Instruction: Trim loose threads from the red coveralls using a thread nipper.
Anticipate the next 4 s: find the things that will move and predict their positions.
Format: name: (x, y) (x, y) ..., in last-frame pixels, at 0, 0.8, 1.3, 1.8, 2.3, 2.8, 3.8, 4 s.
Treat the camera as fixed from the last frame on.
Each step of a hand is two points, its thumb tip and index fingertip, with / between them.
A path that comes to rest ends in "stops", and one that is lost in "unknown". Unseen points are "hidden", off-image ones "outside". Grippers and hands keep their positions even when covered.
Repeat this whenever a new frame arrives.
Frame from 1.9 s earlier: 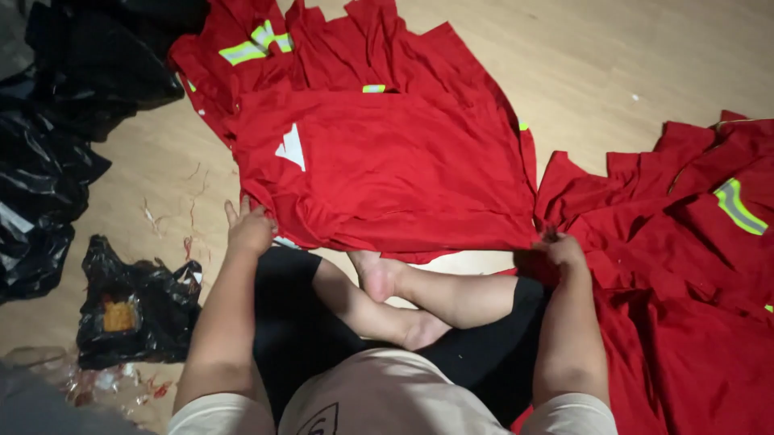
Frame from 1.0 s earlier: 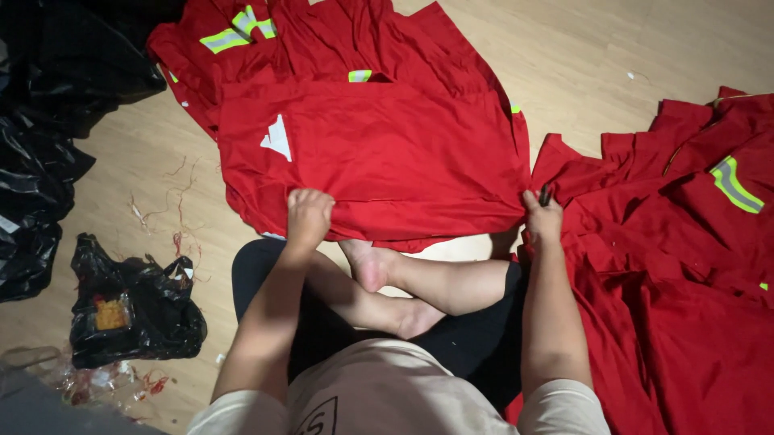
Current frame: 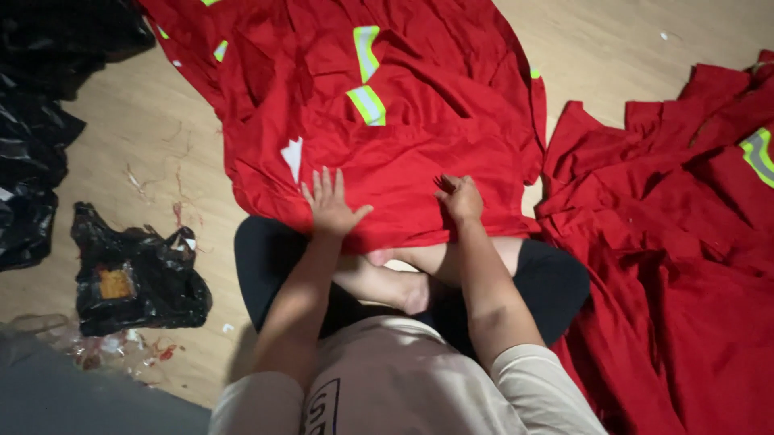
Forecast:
small black thread nipper: (445, 184) (495, 181) (527, 179) (469, 192) (459, 195) (465, 195) (595, 194) hidden
left hand: (370, 208)/(339, 171) (372, 209)/(340, 173) (371, 210)/(341, 174) (434, 189)/(439, 183) (440, 187)/(439, 181) (375, 148)/(382, 145) (314, 187)/(267, 162) (321, 192)/(272, 168)
right hand: (435, 195)/(444, 177) (556, 184)/(585, 192) (506, 172)/(525, 171) (448, 203)/(449, 184) (441, 211)/(446, 204) (447, 209)/(454, 200) (571, 196)/(582, 193) (589, 208)/(598, 202)

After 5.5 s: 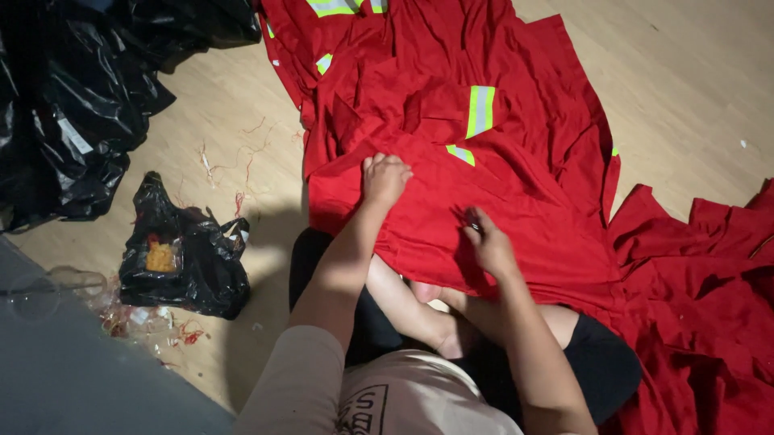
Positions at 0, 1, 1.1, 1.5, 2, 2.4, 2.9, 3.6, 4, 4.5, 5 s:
small black thread nipper: (469, 221) (415, 180) (414, 180) (444, 178) (442, 203) (428, 196) (402, 176) (442, 169) (432, 157) (436, 153) (502, 198)
left hand: (409, 173)/(408, 171) (401, 159)/(402, 160) (400, 158)/(400, 159) (404, 169)/(405, 165) (388, 158)/(387, 161) (402, 172)/(398, 163) (396, 163)/(395, 162) (426, 146)/(423, 147) (422, 145)/(419, 150) (415, 141)/(419, 135) (428, 143)/(422, 146)
right hand: (462, 228)/(470, 209) (414, 190)/(421, 179) (414, 190)/(420, 178) (444, 187)/(447, 178) (441, 211)/(445, 202) (427, 204)/(433, 192) (404, 189)/(410, 177) (442, 181)/(450, 169) (432, 171)/(440, 158) (439, 162)/(441, 156) (497, 204)/(503, 196)

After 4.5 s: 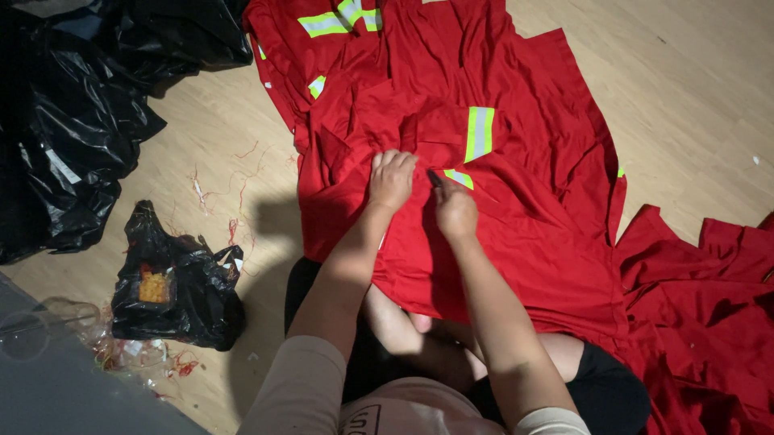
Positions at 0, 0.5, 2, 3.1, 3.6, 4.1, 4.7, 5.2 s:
red coveralls with reflective stripes: (457, 217) (455, 219) (470, 236) (473, 218) (470, 219) (472, 226) (462, 242) (464, 248)
small black thread nipper: (434, 180) (503, 225) (517, 301) (511, 297) (508, 294) (517, 294) (494, 276) (495, 307)
left hand: (412, 167)/(416, 160) (425, 169)/(420, 171) (414, 270)/(384, 240) (470, 169)/(462, 175) (457, 146)/(450, 147) (463, 238)/(469, 236) (438, 295)/(437, 295) (468, 221)/(471, 209)
right hand: (437, 189)/(439, 182) (498, 231)/(504, 222) (507, 309)/(513, 306) (497, 305)/(500, 298) (495, 302)/(496, 294) (500, 292)/(505, 282) (490, 281)/(492, 273) (492, 314)/(493, 308)

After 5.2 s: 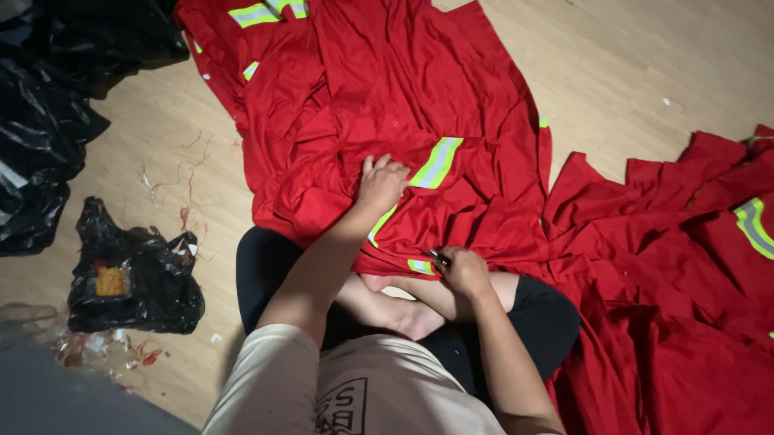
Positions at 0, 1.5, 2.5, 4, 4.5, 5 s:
red coveralls with reflective stripes: (406, 208) (392, 208) (414, 225) (412, 217) stops
small black thread nipper: (440, 259) (413, 202) (485, 240) (409, 247) (375, 223) (372, 223)
left hand: (409, 182)/(410, 171) (320, 173)/(309, 157) (342, 226)/(345, 221) (363, 203)/(365, 203) stops
right hand: (438, 265)/(439, 260) (412, 205)/(413, 183) (479, 236)/(481, 226) (403, 248)/(404, 235) (377, 237)/(383, 218) (378, 234)/(377, 220)

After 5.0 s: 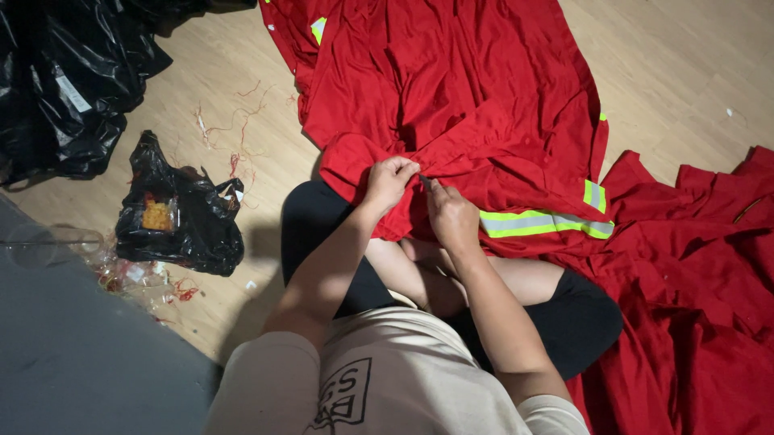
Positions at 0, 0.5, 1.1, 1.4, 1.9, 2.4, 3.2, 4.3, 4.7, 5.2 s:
small black thread nipper: (427, 184) (431, 183) (470, 205) (453, 189) (463, 188) (467, 189) (439, 180) (498, 183) (470, 190) (502, 159)
left hand: (417, 164)/(417, 164) (418, 166)/(418, 167) (425, 159)/(410, 130) (424, 162)/(400, 129) (435, 170)/(428, 167) (431, 169)/(431, 168) (427, 162)/(427, 160) (432, 168)/(424, 159) (427, 160)/(433, 157) (446, 186)/(425, 187)
right hand: (431, 195)/(432, 181) (434, 196)/(438, 184) (459, 200)/(464, 193) (440, 184)/(446, 176) (449, 182)/(446, 187) (455, 194)/(463, 174) (438, 189)/(444, 176) (489, 179)/(482, 188) (444, 190)/(449, 191) (470, 159)/(478, 155)

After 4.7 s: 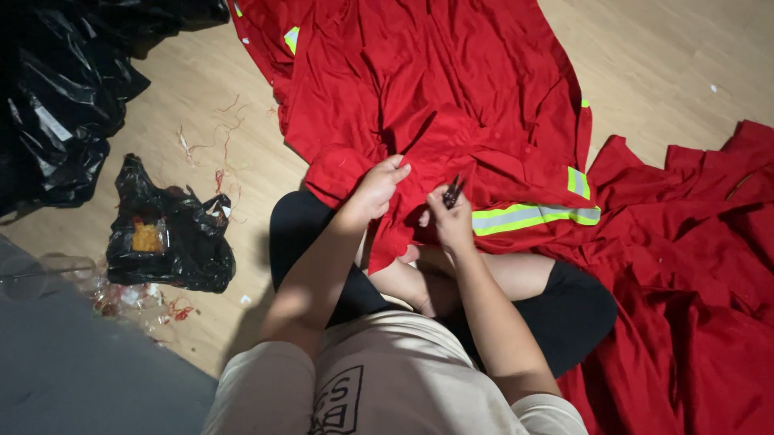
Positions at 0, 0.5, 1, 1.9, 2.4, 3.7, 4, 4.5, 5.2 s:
red coveralls with reflective stripes: (445, 176) (445, 178) (443, 172) (444, 185) (445, 187) (449, 197) (447, 194) (441, 194) (454, 200)
small black thread nipper: (453, 193) (482, 160) (430, 212) (375, 283) (489, 210) (436, 240) (468, 225) (461, 209) (472, 185)
left hand: (410, 166)/(415, 162) (427, 193)/(406, 195) (380, 144)/(386, 134) (401, 171)/(387, 151) (397, 233)/(400, 224) (421, 183)/(423, 175) (419, 185)/(420, 176) (426, 186)/(427, 188) (429, 230)/(428, 222)
right hand: (428, 195)/(432, 196) (451, 162)/(459, 158) (410, 214)/(422, 184) (368, 284)/(369, 281) (477, 201)/(479, 199) (425, 236)/(433, 230) (462, 221)/(461, 211) (451, 199)/(454, 189) (485, 195)/(477, 189)

